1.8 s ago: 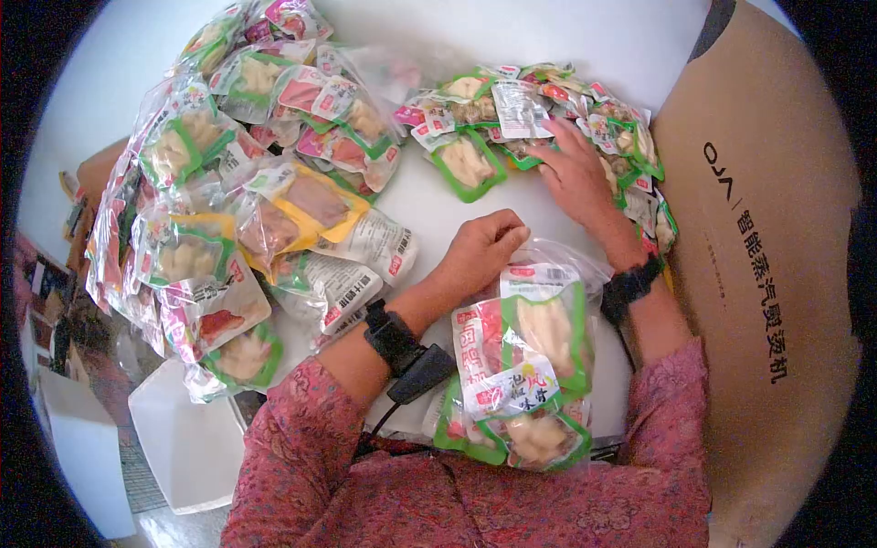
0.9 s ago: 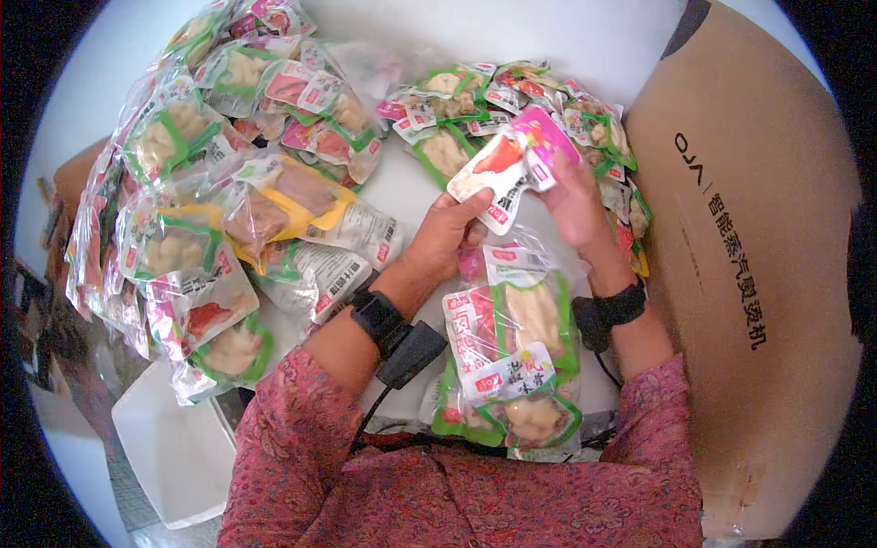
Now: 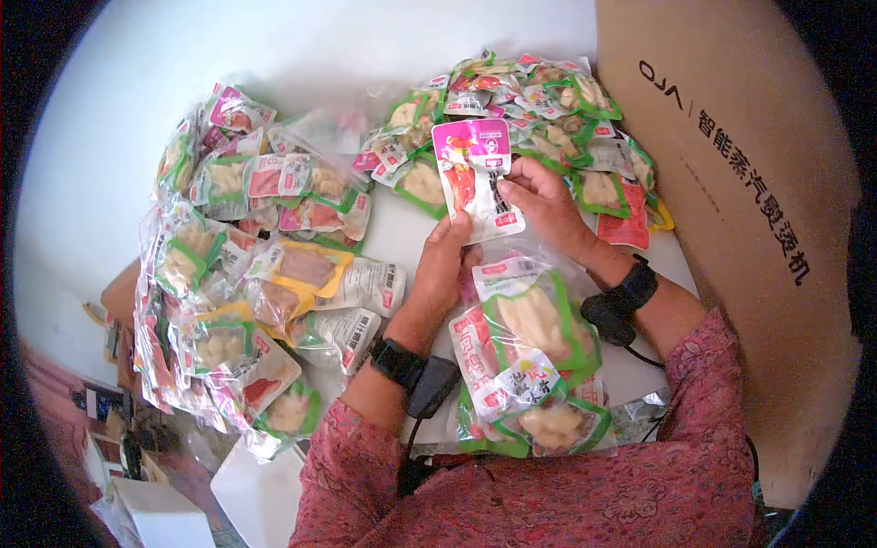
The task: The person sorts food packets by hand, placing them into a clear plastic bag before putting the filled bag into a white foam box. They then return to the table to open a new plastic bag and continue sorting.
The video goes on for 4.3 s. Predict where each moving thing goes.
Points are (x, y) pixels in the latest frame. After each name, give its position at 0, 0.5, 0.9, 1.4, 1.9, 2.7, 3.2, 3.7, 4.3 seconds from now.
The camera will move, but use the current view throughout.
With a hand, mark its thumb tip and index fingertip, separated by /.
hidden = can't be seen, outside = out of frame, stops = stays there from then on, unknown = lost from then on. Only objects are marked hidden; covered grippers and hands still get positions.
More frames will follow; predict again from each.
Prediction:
pink and white food packet: (477, 179) (482, 178) (482, 184) (491, 181) stops
left hand: (461, 209)/(479, 212) (468, 216)/(482, 220) (464, 216)/(478, 216) (476, 239)/(488, 219) (481, 230)/(491, 216) (477, 227)/(487, 217) stops

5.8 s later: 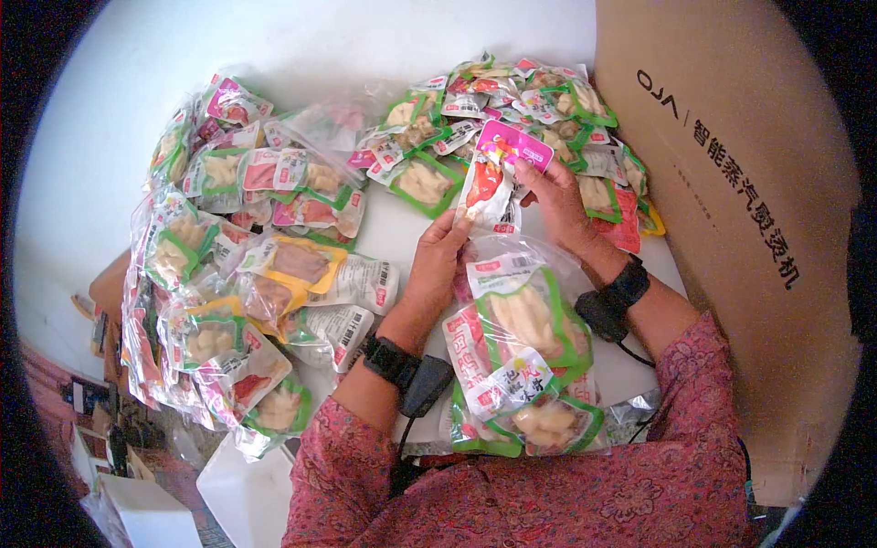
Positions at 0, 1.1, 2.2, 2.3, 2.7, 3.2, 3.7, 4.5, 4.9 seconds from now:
clear zip bag of food packets: (522, 348) (523, 348) (527, 351) (523, 353) (522, 348) (529, 342) (531, 343) (543, 324) (544, 322)
pink and white food packet: (500, 175) (473, 175) (526, 177) (528, 184) (530, 315) (535, 326) (516, 294) stops
left hand: (468, 221)/(480, 215) (463, 219)/(462, 198) (504, 225)/(505, 214) (505, 225)/(502, 216) (507, 211)/(507, 202) (492, 204)/(488, 206) (493, 235)/(492, 244) (463, 208)/(473, 216) (465, 211)/(476, 217)
right hand: (521, 163)/(512, 162) (526, 157)/(505, 167) (532, 144)/(518, 130) (530, 145)/(520, 133) (506, 229)/(485, 236) (511, 268)/(499, 270) (548, 150)/(541, 144) (499, 158)/(487, 141) (482, 158)/(473, 148)

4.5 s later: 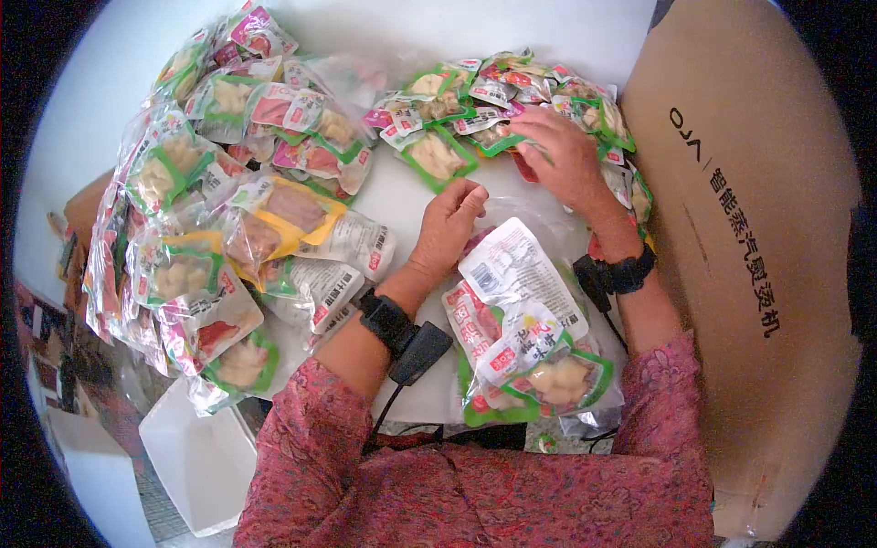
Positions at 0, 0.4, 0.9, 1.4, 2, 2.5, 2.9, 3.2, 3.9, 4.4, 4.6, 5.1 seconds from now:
green packet of round white pieces: (493, 134) (485, 133) (483, 166) (479, 141) (490, 172) (494, 167) (495, 167) (497, 168) (502, 167) (504, 167) (485, 159) (508, 157)
left hand: (479, 190)/(485, 200) (480, 193)/(487, 202) (477, 183)/(477, 196) (464, 173)/(467, 163) (486, 197)/(479, 183) (483, 203)/(476, 180) (481, 203)/(479, 181) (483, 202)/(484, 183) (484, 198)/(480, 180) (476, 191)/(483, 180) (455, 179)/(465, 168) (479, 188)/(495, 189)
right hand: (526, 151)/(518, 132) (504, 147)/(496, 135) (516, 127)/(514, 124) (511, 155)/(494, 141) (515, 144)/(500, 148) (530, 137)/(510, 138) (529, 137)/(512, 138) (527, 136)/(513, 135) (525, 134)/(516, 127) (528, 134)/(516, 132) (533, 123)/(505, 112) (522, 144)/(513, 130)

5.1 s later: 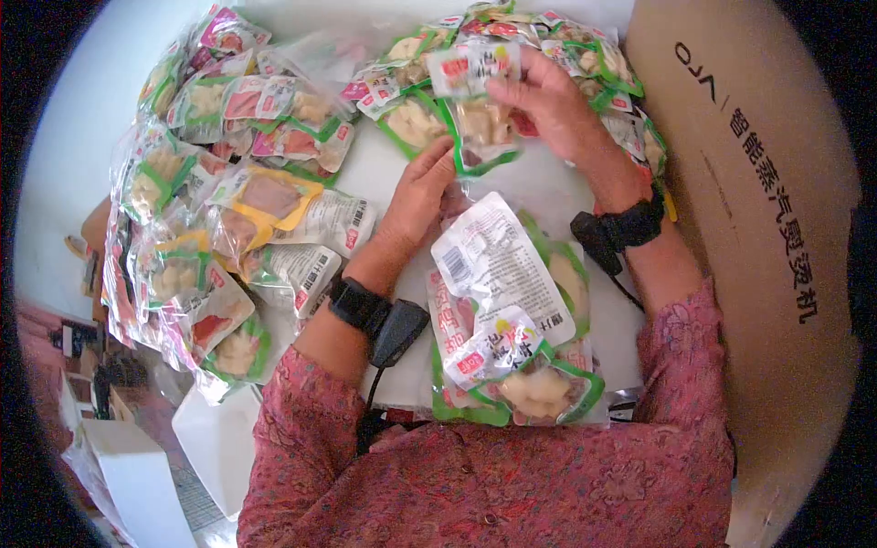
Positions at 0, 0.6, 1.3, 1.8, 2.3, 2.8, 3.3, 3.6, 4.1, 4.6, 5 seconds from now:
clear zip bag of food packets: (515, 308) (520, 309) (539, 315) (561, 308) (543, 302) (518, 307) (518, 302) (523, 301) (519, 305) (513, 320) (513, 320)
green packet of round white pieces: (477, 110) (507, 93) (546, 113) (547, 213) (541, 257) (541, 248) stops
green packet of long pale strips: (410, 121) (410, 121) (410, 121) (410, 121) (410, 121) (410, 121) (410, 121) (403, 126) (464, 97) (490, 125) (501, 129)
left hand: (453, 149)/(475, 147) (487, 168)/(490, 156) (556, 183)/(533, 176) (561, 155)/(543, 143) (525, 139)/(500, 141) (501, 190)/(496, 205) (472, 166)/(484, 189) (477, 169)/(484, 184) (462, 155)/(473, 160) (460, 153)/(485, 149) (481, 165)/(494, 161)
right hand: (489, 92)/(481, 79) (516, 63)/(505, 44) (541, 75)/(522, 56) (531, 154)/(505, 141) (521, 158)/(501, 154) (509, 105)/(503, 107) (461, 119)/(456, 108) (432, 134)/(441, 134) (518, 108)/(513, 114) (512, 113)/(477, 99) (517, 96)/(503, 86)

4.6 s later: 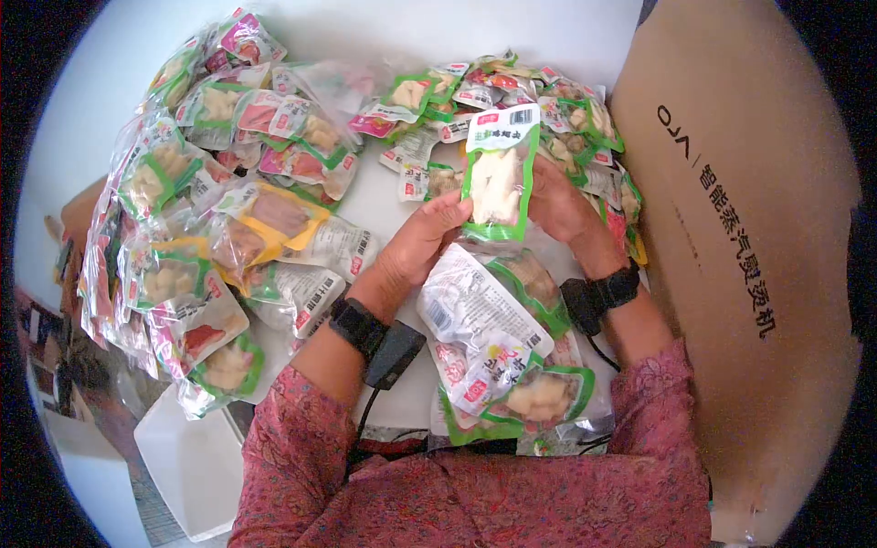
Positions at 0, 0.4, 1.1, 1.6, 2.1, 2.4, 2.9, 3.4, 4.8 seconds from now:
clear zip bag of food packets: (510, 340) (510, 340) (510, 340) (510, 340) (510, 340) (510, 340) (518, 346) (543, 341) outside
green packet of long pale strips: (499, 174) (505, 178) (507, 177) (510, 178) (511, 176) (510, 177) (545, 154) (501, 219) (203, 527)
left hand: (471, 196)/(491, 194) (485, 209)/(493, 205) (483, 213)/(495, 202) (481, 210)/(492, 206) (478, 206)/(492, 209) (479, 207)/(496, 209) (491, 236)/(481, 241) (507, 218)/(501, 213) (103, 507)/(100, 502)
right hand: (519, 165)/(488, 149) (523, 151)/(509, 139) (542, 136)/(522, 130) (541, 137)/(526, 128) (541, 136)/(525, 128) (540, 138)/(525, 130) (571, 127)/(563, 119) (517, 173)/(502, 151) (500, 168)/(491, 174)

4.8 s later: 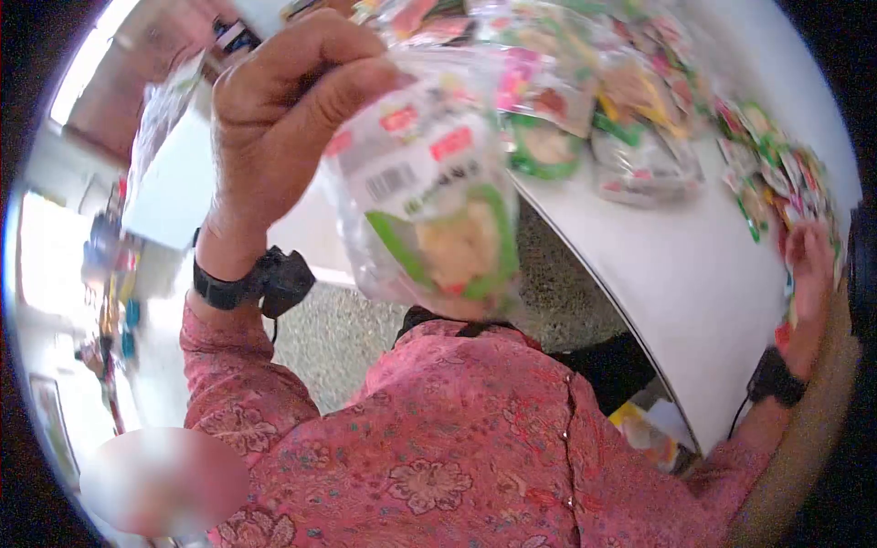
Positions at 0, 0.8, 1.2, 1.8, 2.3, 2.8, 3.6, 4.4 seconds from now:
clear zip bag of food packets: (425, 192) (348, 215) (361, 205) (398, 186) (396, 167) hidden hidden hidden
empty clear zip bag: hidden hidden hidden hidden hidden (752, 71) (743, 56) (827, 233)
left hand: (350, 66)/(352, 61) (327, 193)/(325, 194) (353, 190)/(358, 184) (375, 187)/(374, 190) (372, 129)/(376, 127) (702, 14)/(697, 9) (748, 8)/(749, 5) (835, 174)/(834, 183)
right hand: (803, 231)/(796, 230) (744, 248)/(740, 255) (706, 221)/(704, 231) (702, 226)/(702, 239) (669, 259)/(661, 264) (661, 321)/(653, 314) (657, 296)/(651, 289) (828, 266)/(816, 217)

